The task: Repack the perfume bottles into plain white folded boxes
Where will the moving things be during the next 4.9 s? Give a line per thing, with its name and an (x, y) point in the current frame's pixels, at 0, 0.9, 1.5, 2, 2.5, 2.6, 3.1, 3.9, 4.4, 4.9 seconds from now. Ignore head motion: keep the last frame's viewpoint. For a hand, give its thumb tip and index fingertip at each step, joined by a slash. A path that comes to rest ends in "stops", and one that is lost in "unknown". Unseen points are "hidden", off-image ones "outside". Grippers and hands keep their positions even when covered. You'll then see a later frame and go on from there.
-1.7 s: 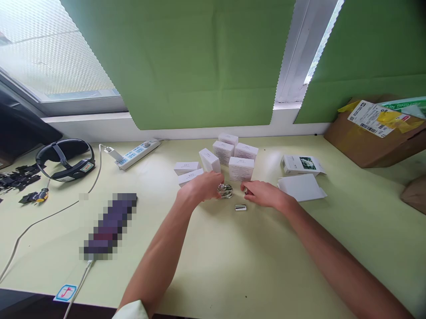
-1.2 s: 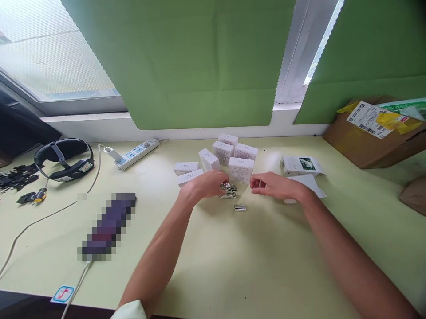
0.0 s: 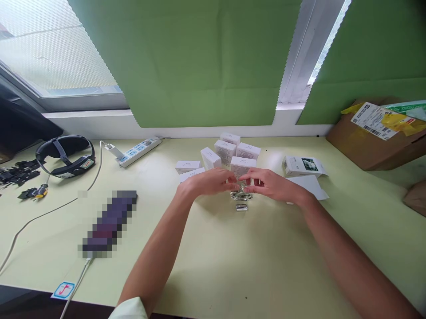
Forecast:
white perfume box with flower picture and text: (304, 166) (304, 166) (304, 166) (304, 166) (305, 167) (305, 167) (305, 172) (279, 238) (273, 225) (273, 225)
plain white folded box insert: (308, 186) (308, 186) (308, 186) (308, 186) (308, 186) (308, 186) (308, 186) (310, 184) (312, 168) (287, 169)
left hand: (240, 187)/(235, 190) (249, 182)/(233, 192) (248, 182)/(234, 191) (248, 178)/(238, 190) (255, 173)/(257, 178) (255, 173)/(257, 177) (288, 195)/(298, 167) (284, 239)/(283, 210) (274, 162)/(263, 149) (281, 171)/(265, 147)
right hand: (245, 189)/(239, 185) (249, 198)/(250, 196) (249, 198)/(255, 197) (300, 176)/(298, 170) unknown

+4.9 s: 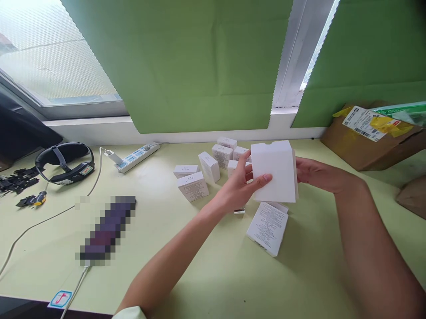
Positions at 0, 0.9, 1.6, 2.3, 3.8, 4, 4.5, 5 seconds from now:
white perfume box with flower picture and text: (268, 227) (268, 227) (268, 227) (274, 238) (299, 218) (301, 221) (309, 225) (281, 203)
plain white folded box insert: (274, 172) (271, 175) (277, 176) (293, 169) (275, 162) (275, 163) (270, 165) (287, 160)
left hand: (274, 173)/(259, 150) (276, 181)/(259, 150) (276, 179)/(262, 146) (289, 240)/(277, 215) (278, 207)/(287, 194) (293, 221)/(289, 197) (302, 230)/(290, 216) (279, 201)/(280, 182)
right hand: (290, 172)/(271, 161) (275, 188)/(254, 161) (283, 176)/(260, 163) (303, 165)/(291, 147) (281, 163)/(282, 157) (278, 166)/(282, 158) (278, 164)/(276, 159) (298, 159)/(289, 147)

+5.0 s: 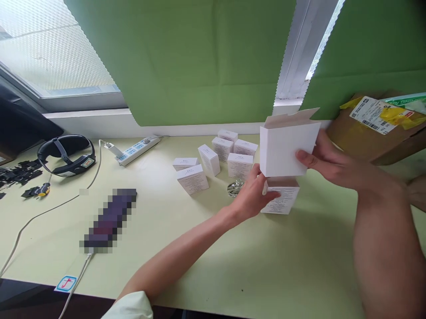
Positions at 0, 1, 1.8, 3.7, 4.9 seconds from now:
white perfume box with flower picture and text: (281, 196) (275, 190) (276, 190) (283, 186) (281, 189)
plain white folded box insert: (288, 146) (282, 159) (282, 161) (290, 171) (282, 177)
left hand: (279, 194)/(280, 175) (272, 186)/(269, 165) (271, 183)/(268, 162) (279, 173)/(278, 164) (268, 181)/(273, 170)
right hand: (300, 151)/(291, 138) (290, 169)/(288, 156) (292, 171)/(280, 159) unknown

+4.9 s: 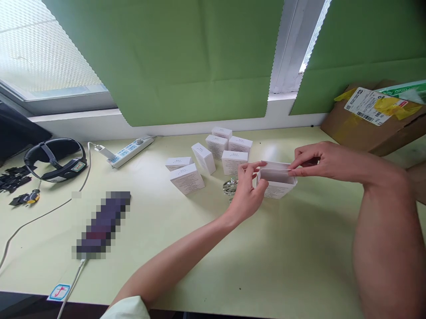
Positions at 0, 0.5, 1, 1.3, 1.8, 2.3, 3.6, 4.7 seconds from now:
plain white folded box insert: (276, 174) (275, 185) (273, 187) (273, 184) (275, 184) (276, 189) (275, 174) (273, 173)
left hand: (263, 178)/(267, 166) (262, 190)/(263, 177) (265, 195)/(261, 183) (264, 189)/(261, 178) (267, 190)/(266, 178) (269, 195)/(268, 181) (264, 178)/(268, 166) (263, 166)/(262, 169)
right hand: (290, 173)/(295, 179) (289, 191)/(278, 183) (284, 195)/(271, 177) (280, 194)/(270, 184) (281, 188)/(272, 184) (284, 198)/(277, 191) (288, 185)/(272, 170) (290, 179)/(270, 163)

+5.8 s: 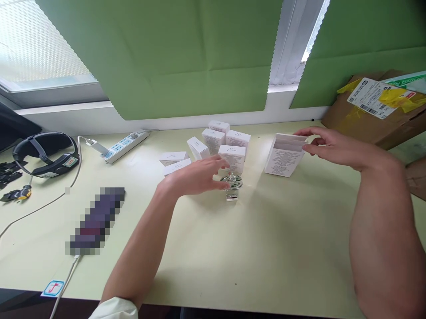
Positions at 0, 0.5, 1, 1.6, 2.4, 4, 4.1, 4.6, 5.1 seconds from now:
round clear glass perfume bottle: (232, 182) (232, 181) (231, 181) (228, 182) (231, 185) (232, 184) (233, 184) (232, 186) (274, 160)
silver cylindrical bottle cap: (232, 197) (232, 197) (230, 197) (243, 193) (234, 173) (243, 175) (244, 175) (242, 179) (285, 144)
white perfume box with flower picture and text: (284, 156) (274, 206) stops
right hand: (301, 146)/(295, 137) (297, 160)/(291, 148) (245, 211)/(230, 210) (248, 198)/(238, 193) (234, 182)/(229, 177) (238, 188)/(245, 183) (237, 188)/(243, 183) (235, 190)/(237, 186) (279, 159)/(286, 163)

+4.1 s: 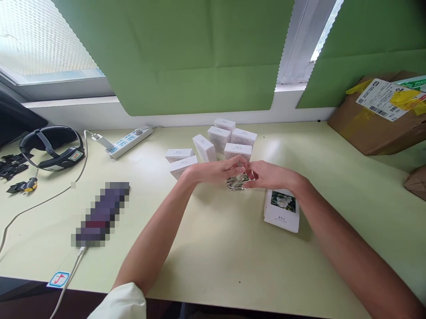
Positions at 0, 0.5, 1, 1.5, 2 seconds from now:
round clear glass perfume bottle: (238, 182) (237, 184) (282, 158) (309, 141) (273, 154)
silver cylindrical bottle cap: (249, 174) (247, 177) (293, 143) (345, 118) (302, 132)
white perfume box with flower picture and text: (282, 205) (282, 205) (282, 205) (289, 187) (267, 185)
left hand: (245, 168)/(248, 173) (248, 171)/(251, 164) (272, 229)/(286, 193) (282, 183)/(284, 177) (268, 175)/(266, 169)
right hand: (242, 187)/(248, 182) (241, 188)/(242, 184) (286, 158)/(293, 162) (317, 147)/(323, 144) (286, 163)/(286, 154)

